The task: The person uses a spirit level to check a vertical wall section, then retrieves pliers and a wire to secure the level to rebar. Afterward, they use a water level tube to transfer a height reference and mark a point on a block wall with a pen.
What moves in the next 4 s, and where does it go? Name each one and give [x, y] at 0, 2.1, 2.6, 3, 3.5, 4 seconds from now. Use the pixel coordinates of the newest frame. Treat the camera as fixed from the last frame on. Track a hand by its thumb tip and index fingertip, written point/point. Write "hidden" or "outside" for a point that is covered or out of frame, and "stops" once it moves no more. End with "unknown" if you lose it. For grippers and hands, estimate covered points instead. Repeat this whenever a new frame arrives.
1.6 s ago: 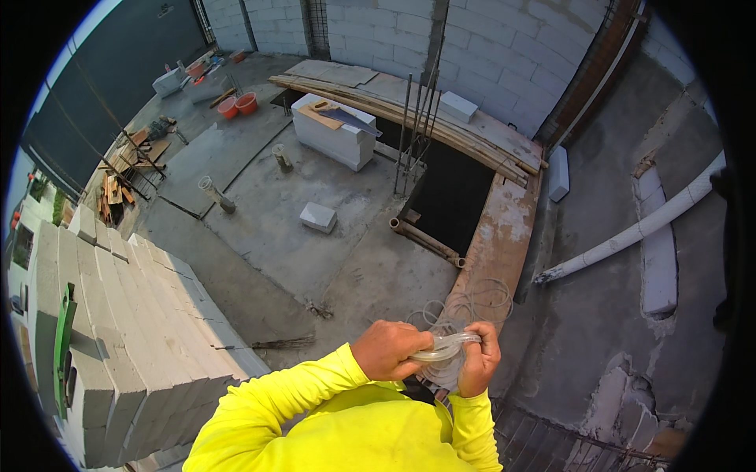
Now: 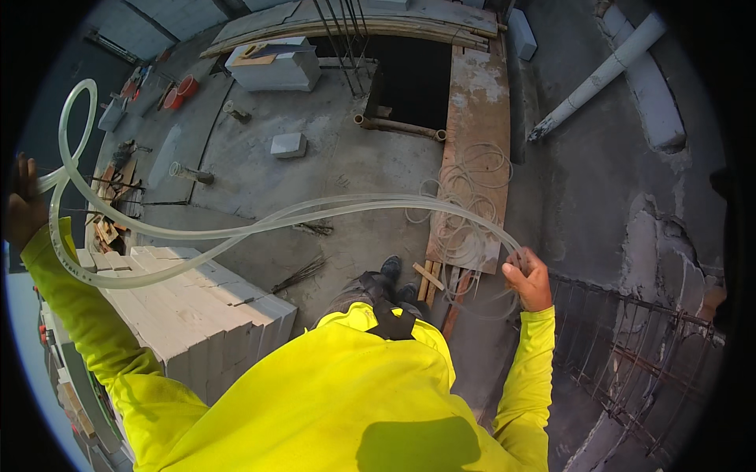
clear plastic water level tube: [343, 204] [287, 117] [310, 66] [342, 10] outside outside
right hand: [509, 262]/[510, 263] [503, 75]/[504, 85] unknown

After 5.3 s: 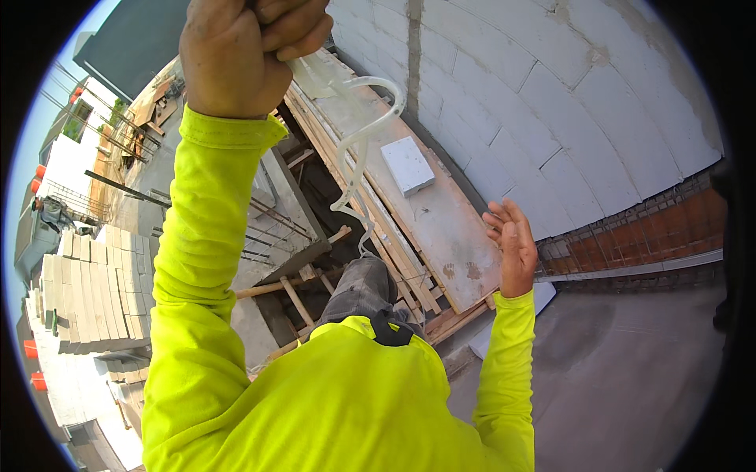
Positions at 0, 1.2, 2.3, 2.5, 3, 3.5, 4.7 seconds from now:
clear plastic water level tube: [352, 147] [424, 26] [430, 2] outside outside outside hidden
left hand: outside outside outside outside outside outside [333, 34]/[333, 36]
right hand: [506, 237]/[504, 211] [502, 98]/[503, 93] [451, 20]/[454, 17] outside outside outside outside/[349, 3]

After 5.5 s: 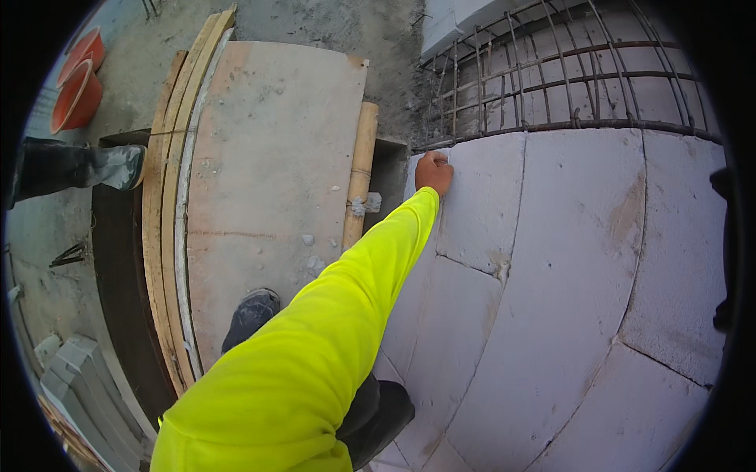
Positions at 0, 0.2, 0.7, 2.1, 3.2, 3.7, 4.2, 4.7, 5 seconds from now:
clear plastic water level tube: hidden hidden hidden hidden [463, 437] [266, 370] [318, 319] stops
blue pen with white end: hidden hidden hidden hidden hidden hidden hidden [420, 232] [401, 232]
white pen cap: hidden hidden hidden hidden hidden hidden hidden [375, 254] [357, 252]
left hand: [444, 168]/[444, 160] [450, 167]/[449, 161] [442, 175]/[443, 160] [430, 183]/[446, 169] [438, 416]/[464, 389] outside [217, 278]/[294, 195] [358, 258]/[364, 251] [353, 255]/[353, 246]
right hand: outside outside outside outside [373, 330]/[375, 326] [295, 374]/[302, 341] unknown

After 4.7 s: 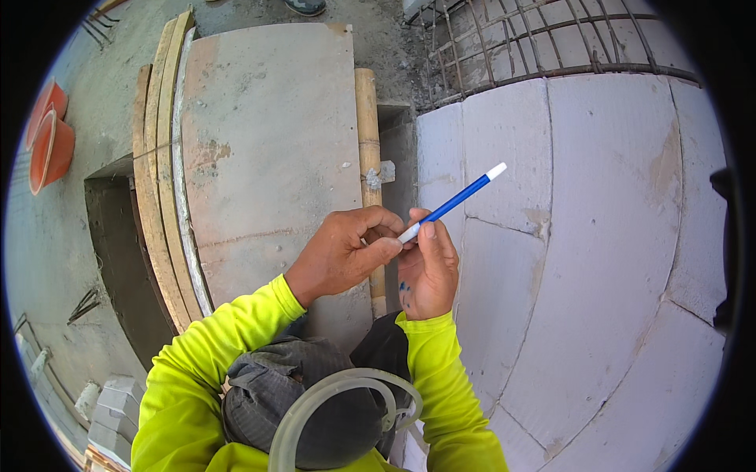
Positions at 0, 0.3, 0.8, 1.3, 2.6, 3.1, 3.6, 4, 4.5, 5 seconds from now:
blue pen with white end: [455, 202] [433, 204] [491, 165] [475, 129] [480, 124] [479, 123] [480, 122] [481, 125] [480, 131] [480, 136]
white pen cap: [409, 234] [387, 233] [290, 139] [277, 129] stops
left hand: [392, 242]/[395, 232] [383, 238]/[381, 228] [291, 145]/[288, 147] [275, 134]/[271, 131] stops
right hand: [430, 227]/[411, 214] [419, 211]/[408, 209] [477, 154]/[477, 145] [464, 123]/[462, 112] [475, 122]/[471, 115] [474, 124]/[469, 115] [475, 123]/[470, 115] [474, 126]/[471, 118] [474, 132]/[470, 124] [474, 134]/[470, 127]

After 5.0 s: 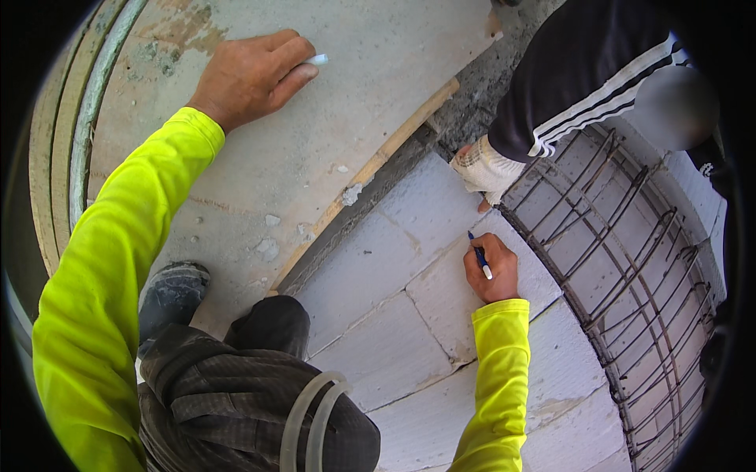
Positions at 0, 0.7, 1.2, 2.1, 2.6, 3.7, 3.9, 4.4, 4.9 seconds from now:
clear plastic water level tube: [311, 393] [311, 393] [311, 393] [311, 393] [311, 393] outside outside outside outside
blue pen with white end: [480, 255] [487, 247] [478, 255] [410, 315] [431, 397] outside outside outside [488, 458]
white pen cap: [317, 60] [317, 59] [316, 60] [351, 183] [369, 349] outside hidden hidden hidden
left hand: [304, 67]/[304, 56] [304, 67]/[303, 56] [303, 68]/[303, 55] [341, 183]/[350, 171] [362, 354]/[373, 345] outside outside outside/[461, 467] [542, 461]/[525, 451]
right hand: [476, 246]/[480, 240] [482, 240]/[486, 234] [474, 248]/[478, 245] [399, 326]/[382, 320] [435, 399]/[430, 382] outside outside outside/[507, 462] [484, 467]/[501, 449]

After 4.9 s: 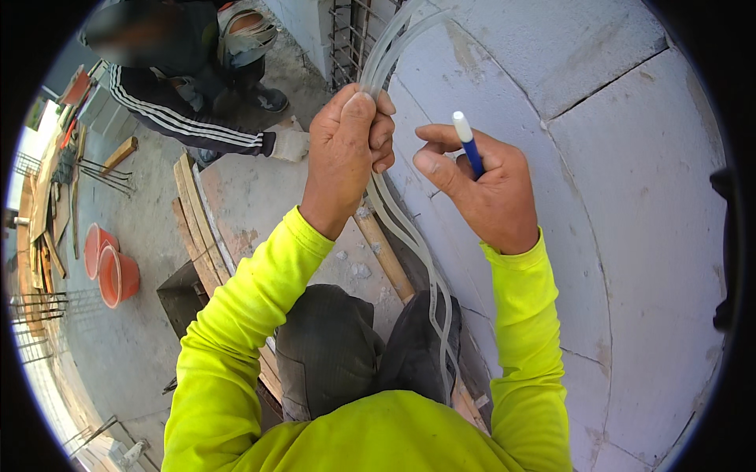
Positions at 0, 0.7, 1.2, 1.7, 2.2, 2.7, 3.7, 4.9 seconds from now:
clear plastic water level tube: [392, 212] [340, 132] [289, 124] [473, 166] [516, 346] [586, 298] hidden outside
blue pen with white end: [470, 150] [390, 112] [361, 155] [588, 242] [629, 332] [643, 363] hidden outside
left hand: [363, 89]/[391, 108] [224, 46]/[244, 39] [217, 45]/[223, 57] [247, 32]/[265, 40] [293, 10]/[288, 17] [506, 362]/[522, 215] unknown
right hand: [424, 163]/[428, 134] [373, 115]/[373, 120] [339, 166]/[332, 153] [577, 201]/[586, 180] [648, 298]/[646, 267] [651, 335]/[662, 299] unknown

